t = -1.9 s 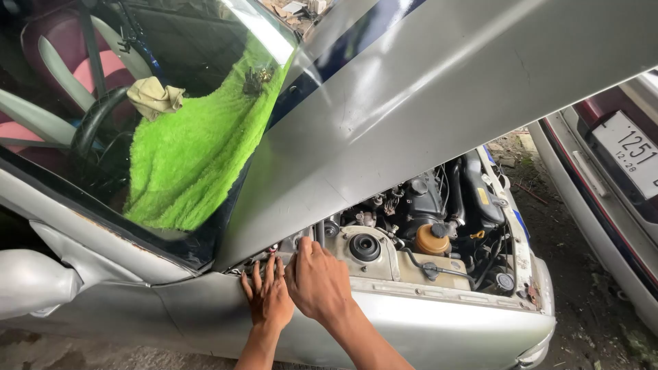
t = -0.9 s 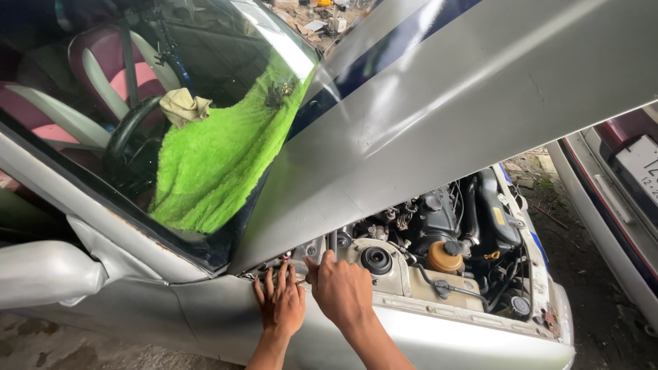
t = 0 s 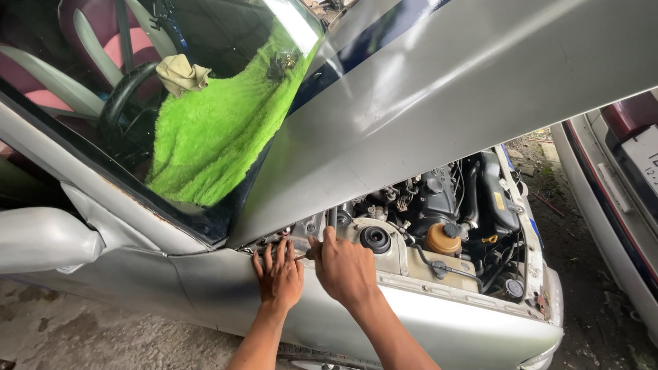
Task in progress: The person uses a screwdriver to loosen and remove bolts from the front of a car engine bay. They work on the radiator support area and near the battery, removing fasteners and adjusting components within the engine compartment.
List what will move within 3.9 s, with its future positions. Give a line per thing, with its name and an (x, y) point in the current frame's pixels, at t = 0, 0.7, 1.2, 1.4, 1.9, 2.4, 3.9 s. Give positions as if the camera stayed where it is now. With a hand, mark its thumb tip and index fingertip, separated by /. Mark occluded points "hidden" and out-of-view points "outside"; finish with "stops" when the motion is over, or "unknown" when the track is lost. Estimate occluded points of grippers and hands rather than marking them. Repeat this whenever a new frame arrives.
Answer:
green-handled screwdriver: (311, 254) (315, 253) (308, 252) (307, 251) (312, 252) (311, 257) (324, 260)
right hand: (311, 237)/(328, 245) (321, 250)/(328, 243) (309, 241)/(324, 231) (313, 245)/(325, 241) (314, 245)/(333, 243) (312, 254)/(322, 242) (321, 260)/(338, 259)

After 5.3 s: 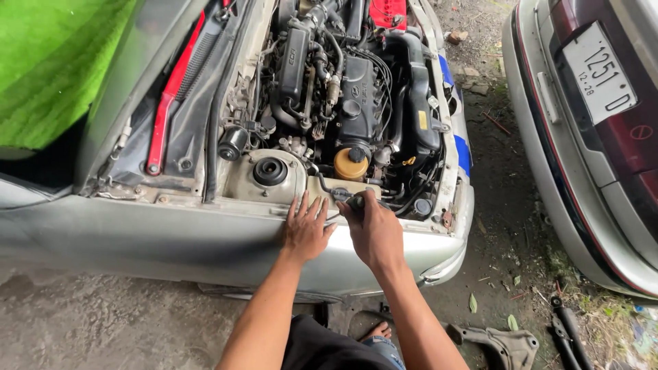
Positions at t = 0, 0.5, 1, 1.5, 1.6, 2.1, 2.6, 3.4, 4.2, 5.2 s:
left hand: (336, 225)/(326, 201) (324, 218)/(320, 205) stops
right hand: (339, 207)/(356, 206) (325, 179)/(338, 193) (328, 181)/(338, 177) (332, 186)/(338, 182) (327, 182)/(344, 185) (335, 183)/(347, 177) (340, 178)/(348, 178) (336, 179)/(343, 177) (333, 180)/(346, 175) (340, 183)/(343, 183)

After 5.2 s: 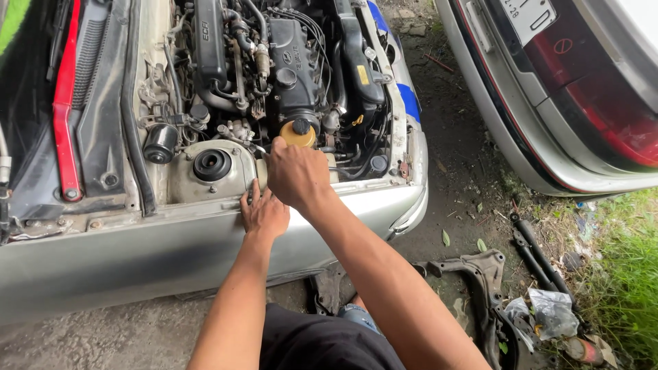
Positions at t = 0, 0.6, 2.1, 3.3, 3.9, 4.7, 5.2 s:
green-handled screwdriver: hidden hidden hidden (332, 155) (455, 156) (449, 160) (447, 154)
left hand: (283, 200)/(280, 187) (280, 201)/(280, 185) (281, 198)/(279, 183) (305, 167)/(306, 162) (398, 166)/(397, 160) (413, 185)/(405, 168) (404, 178)/(399, 169)
right hand: (279, 162)/(284, 161) (272, 165)/(285, 158) (258, 171)/(281, 159) (333, 148)/(345, 147) (474, 152)/(470, 158) (447, 158)/(454, 163) (440, 146)/(446, 142)

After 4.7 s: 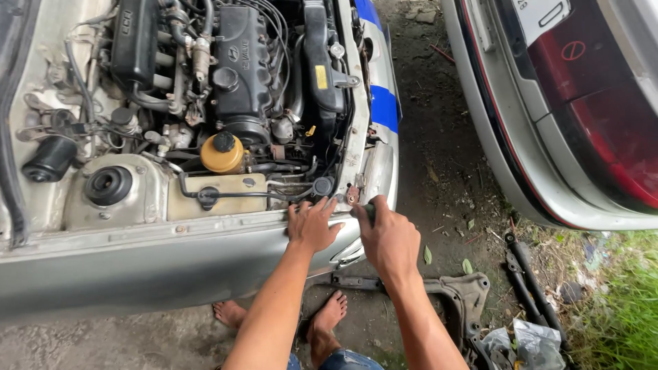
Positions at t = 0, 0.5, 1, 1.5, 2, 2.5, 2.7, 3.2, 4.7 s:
green-handled screwdriver: (360, 212) (358, 204) (357, 195) (357, 201) (352, 207) (351, 205) (350, 204) (363, 205) (353, 208)
right hand: (355, 210)/(369, 214) (349, 193)/(362, 186) (365, 185)/(379, 190) (355, 181)/(374, 193) (360, 190)/(370, 189) (345, 193)/(358, 190) (350, 181)/(367, 196) (368, 192)/(383, 197) (348, 187)/(372, 194)

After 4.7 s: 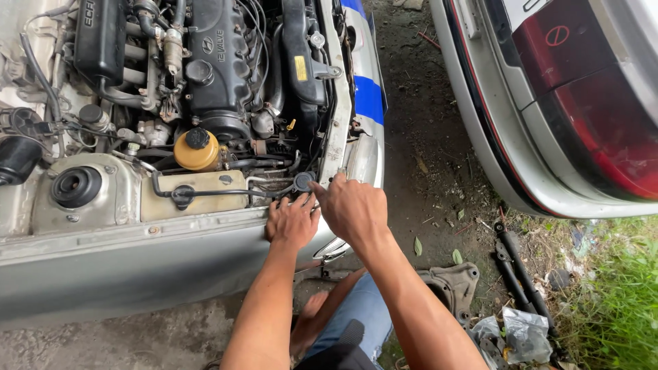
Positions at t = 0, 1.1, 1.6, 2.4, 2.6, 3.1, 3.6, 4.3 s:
green-handled screwdriver: (322, 205) (341, 175) (361, 166) (396, 157) (395, 156) (390, 160) (389, 170) hidden
left hand: (315, 211)/(313, 197) (323, 206)/(316, 204) (336, 192)/(322, 185) (352, 178)/(329, 173) (353, 177)/(334, 169) (355, 178)/(335, 172) (356, 181)/(332, 177) (356, 186)/(332, 170)
right hand: (313, 183)/(342, 189) (347, 166)/(351, 171) (360, 157)/(378, 151) (403, 162)/(397, 146) (404, 159)/(399, 145) (395, 163)/(398, 149) (394, 174)/(389, 152) (390, 164)/(383, 151)

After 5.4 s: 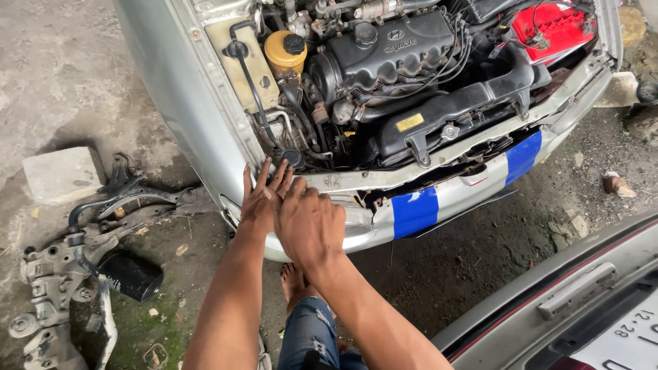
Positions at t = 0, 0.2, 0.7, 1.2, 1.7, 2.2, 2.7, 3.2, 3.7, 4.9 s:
green-handled screwdriver: hidden hidden hidden hidden hidden hidden hidden (300, 183) (428, 155) (435, 147)
left hand: (289, 204)/(293, 168) (290, 198)/(293, 169) (286, 193)/(287, 177) (278, 197)/(290, 167) (288, 194)/(290, 166) (282, 195)/(291, 166) (291, 195)/(294, 162) (297, 197)/(292, 162) (375, 183)/(369, 161) (385, 173)/(376, 157)
right hand: (276, 193)/(300, 199) (280, 205)/(291, 210) (304, 190)/(313, 208) (294, 195)/(313, 186) (301, 192)/(307, 198) (296, 198)/(309, 209) (283, 188)/(302, 193) (294, 191)/(318, 174) (434, 144)/(443, 160) (430, 139)/(439, 141)

